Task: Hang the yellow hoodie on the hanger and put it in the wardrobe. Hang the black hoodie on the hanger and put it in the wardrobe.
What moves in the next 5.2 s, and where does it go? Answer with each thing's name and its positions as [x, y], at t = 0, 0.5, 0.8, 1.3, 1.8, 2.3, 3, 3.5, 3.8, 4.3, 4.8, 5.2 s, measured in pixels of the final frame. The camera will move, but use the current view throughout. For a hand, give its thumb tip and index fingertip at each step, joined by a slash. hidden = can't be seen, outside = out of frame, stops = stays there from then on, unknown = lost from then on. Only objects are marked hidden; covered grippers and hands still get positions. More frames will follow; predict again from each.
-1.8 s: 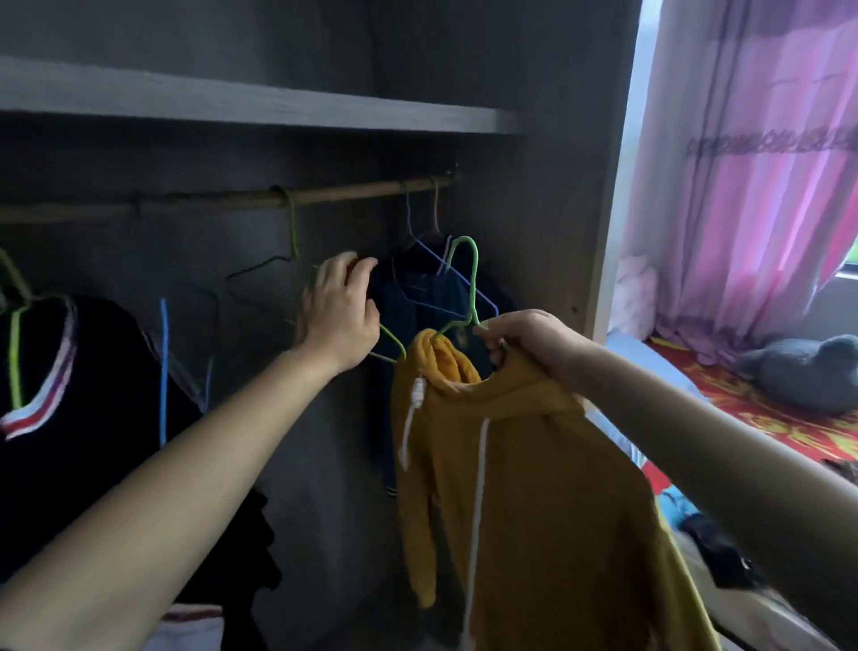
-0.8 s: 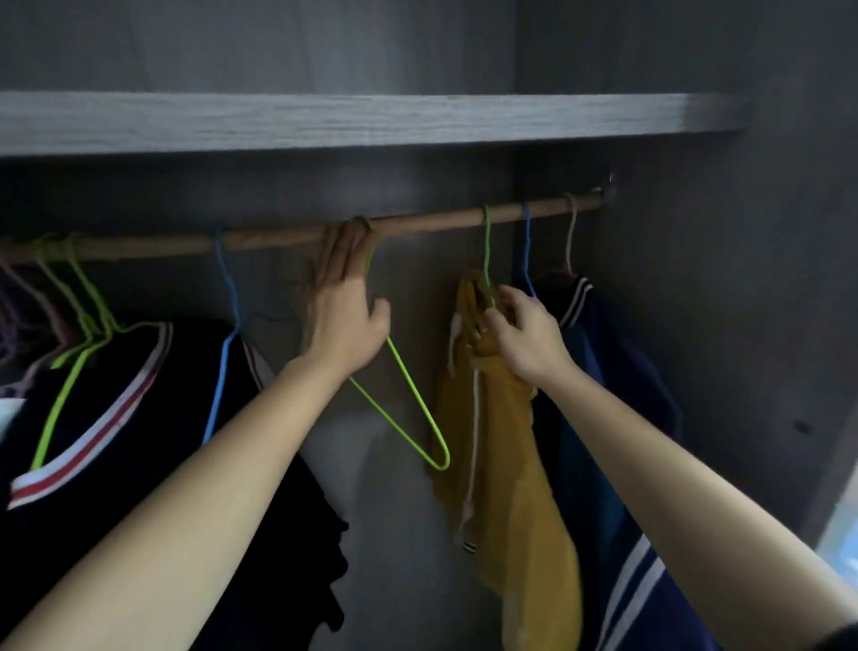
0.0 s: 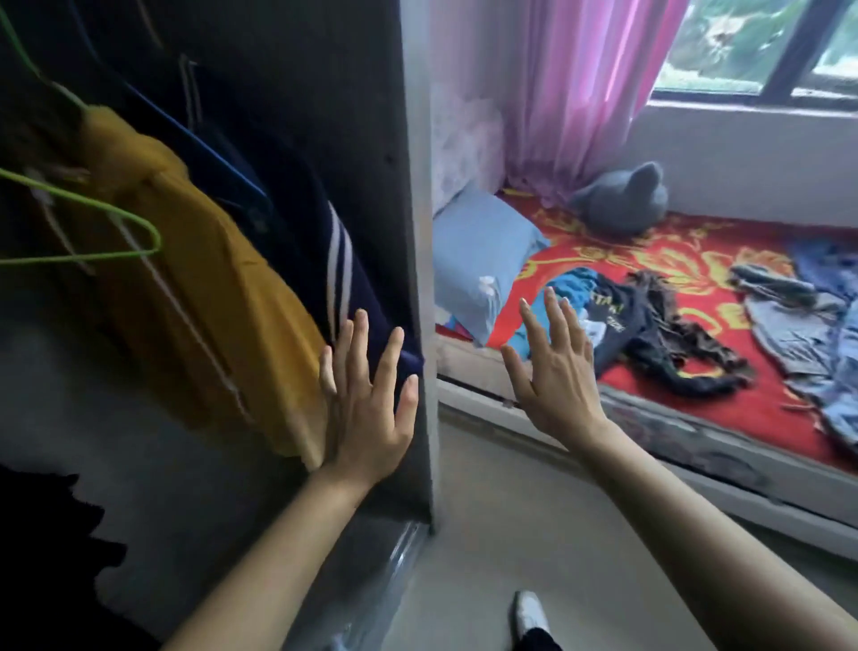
black and blue sweatshirt: [603, 315] [603, 315] [603, 315] [603, 315] [589, 318] [583, 323] [613, 255] [622, 197] [612, 212] [630, 307] [638, 506] [360, 560]
left hand: [412, 378]/[399, 331] [605, 312]/[582, 287] [637, 299]/[615, 282] [603, 289]/[597, 274] [583, 332]/[584, 335] [594, 304]/[590, 307] [613, 239]/[622, 234] [596, 172]/[584, 180] [565, 214]/[558, 221] [531, 351]/[531, 359] [444, 500]/[454, 547] [17, 523]/[49, 539]
right hand: [510, 350]/[525, 305] [699, 337]/[719, 302] [716, 330]/[731, 303] [671, 314]/[682, 303] [630, 322]/[654, 321] [602, 348]/[590, 332] [627, 266]/[630, 252] [631, 148]/[635, 150] [591, 160]/[591, 164] [596, 173]/[588, 183] [487, 275]/[483, 307] [179, 276]/[172, 289]

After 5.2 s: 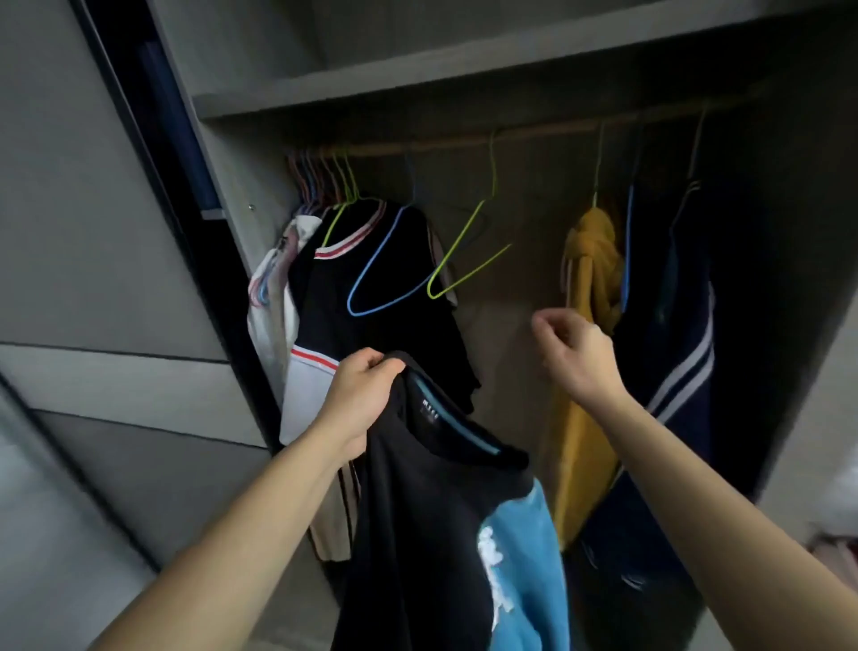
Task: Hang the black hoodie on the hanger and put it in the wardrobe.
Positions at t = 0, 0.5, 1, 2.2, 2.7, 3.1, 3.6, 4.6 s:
black and blue sweatshirt: [442, 523] [401, 386] [370, 406] outside [485, 644] [440, 579] [441, 558] [443, 621]
green hanger: [469, 248] [468, 237] [480, 293] outside [627, 622] [574, 566] [536, 474] [528, 493]
left hand: [401, 357]/[402, 371] [398, 310]/[394, 316] [430, 337]/[420, 338] [596, 572]/[574, 552] [633, 533]/[616, 537] [612, 500]/[541, 492] [539, 406]/[496, 430] [530, 478]/[493, 482]
right hand: [535, 316]/[533, 321] [451, 228]/[486, 212] [474, 315]/[495, 300] [607, 650]/[594, 634] outside outside outside [583, 581]/[622, 591]

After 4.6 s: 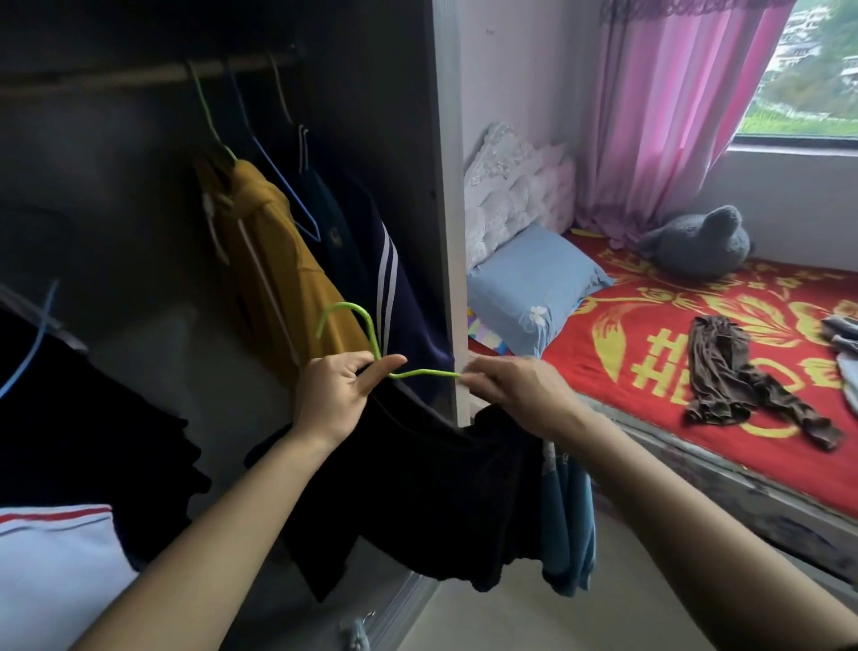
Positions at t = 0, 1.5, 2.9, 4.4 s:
black and blue sweatshirt: [429, 490] [365, 482] [160, 324] [347, 409]
green hanger: [395, 373] [374, 342] [80, 123] hidden
blue hanger: [34, 336] [34, 336] [3, 333] hidden
left hand: [399, 354]/[367, 393] [301, 304]/[275, 367] [0, 198]/outside [576, 405]/[578, 365]
right hand: [463, 377]/[468, 375] [413, 331]/[415, 341] [108, 146]/[94, 155] [679, 461]/[716, 413]

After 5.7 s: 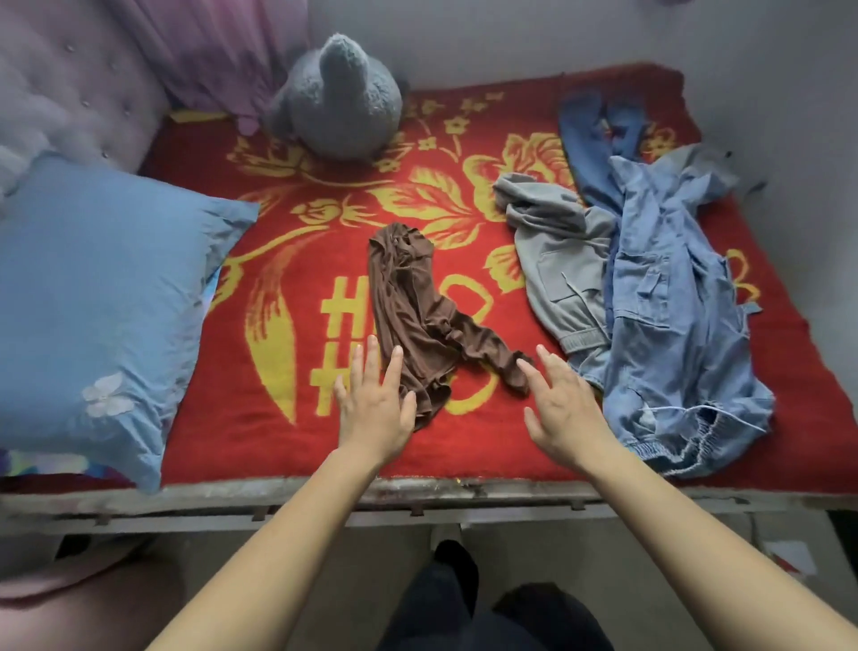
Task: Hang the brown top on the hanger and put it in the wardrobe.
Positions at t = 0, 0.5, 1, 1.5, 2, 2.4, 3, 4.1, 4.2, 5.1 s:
brown top: [422, 322] [422, 322] [430, 348] [426, 351] [454, 383] [447, 406] [470, 413] [362, 599] outside hidden
left hand: [412, 388]/[395, 342] [423, 393]/[411, 361] [437, 439]/[436, 447] [402, 372]/[389, 366] [434, 387]/[435, 381] [418, 387]/[406, 392] [453, 390]/[443, 383] outside outside unknown
right hand: [528, 405]/[525, 357] [474, 372]/[465, 334] [490, 397]/[490, 398] [456, 357]/[445, 329] [480, 404]/[495, 410] [457, 365]/[449, 344] [493, 397]/[482, 384] [354, 564]/[344, 497] outside unknown

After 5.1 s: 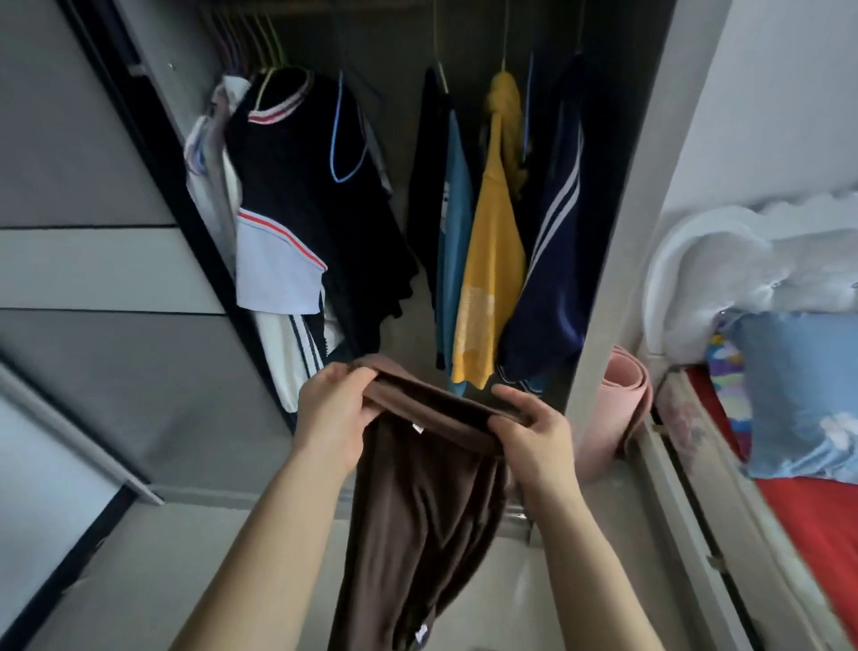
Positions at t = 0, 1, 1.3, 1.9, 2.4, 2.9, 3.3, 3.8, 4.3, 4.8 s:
brown top: [418, 497] [309, 263] [299, 256] [342, 309] [362, 323] [380, 312] [375, 291] [347, 259] [355, 278] [371, 266]
blue hanger: [346, 134] [346, 134] [340, 116] [390, 268] [406, 291] [415, 249] [418, 225] [411, 214] [420, 192] [402, 181]
left hand: [371, 376]/[372, 370] [292, 189]/[297, 182] [287, 187]/[289, 181] [341, 230]/[341, 230] [377, 247]/[382, 248] [395, 197]/[406, 198] [399, 171]/[407, 174] [417, 141]/[401, 165] [408, 118]/[406, 130] [381, 141]/[375, 147]
right hand: [489, 424]/[490, 390] [309, 105]/[367, 100] [325, 97]/[329, 109] [390, 235]/[392, 246] [400, 259]/[406, 284] [411, 204]/[410, 196] [452, 235]/[436, 252] [437, 213]/[437, 224] [367, 259]/[381, 252] [420, 282]/[441, 284]

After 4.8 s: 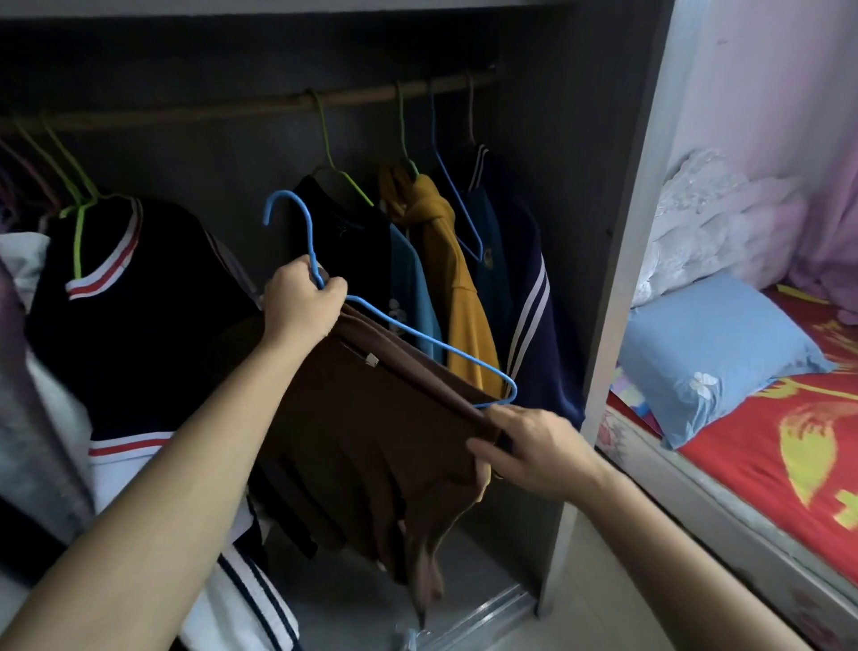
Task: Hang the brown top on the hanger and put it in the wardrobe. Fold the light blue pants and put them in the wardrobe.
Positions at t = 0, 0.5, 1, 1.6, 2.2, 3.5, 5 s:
brown top: [375, 443] [400, 427] [447, 436] [400, 403] [359, 331] [284, 290] hidden
blue hanger: [375, 319] [369, 302] [441, 303] [399, 244] [287, 145] [238, 181] hidden
left hand: [333, 278]/[327, 289] [378, 279]/[360, 299] [375, 251]/[371, 291] [322, 238]/[325, 273] [242, 178]/[225, 152] [335, 340]/[322, 305] outside
right hand: [470, 443]/[480, 430] [513, 361]/[500, 356] [484, 311]/[482, 317] [443, 242]/[444, 249] [320, 154]/[323, 175] [398, 363]/[412, 321] outside

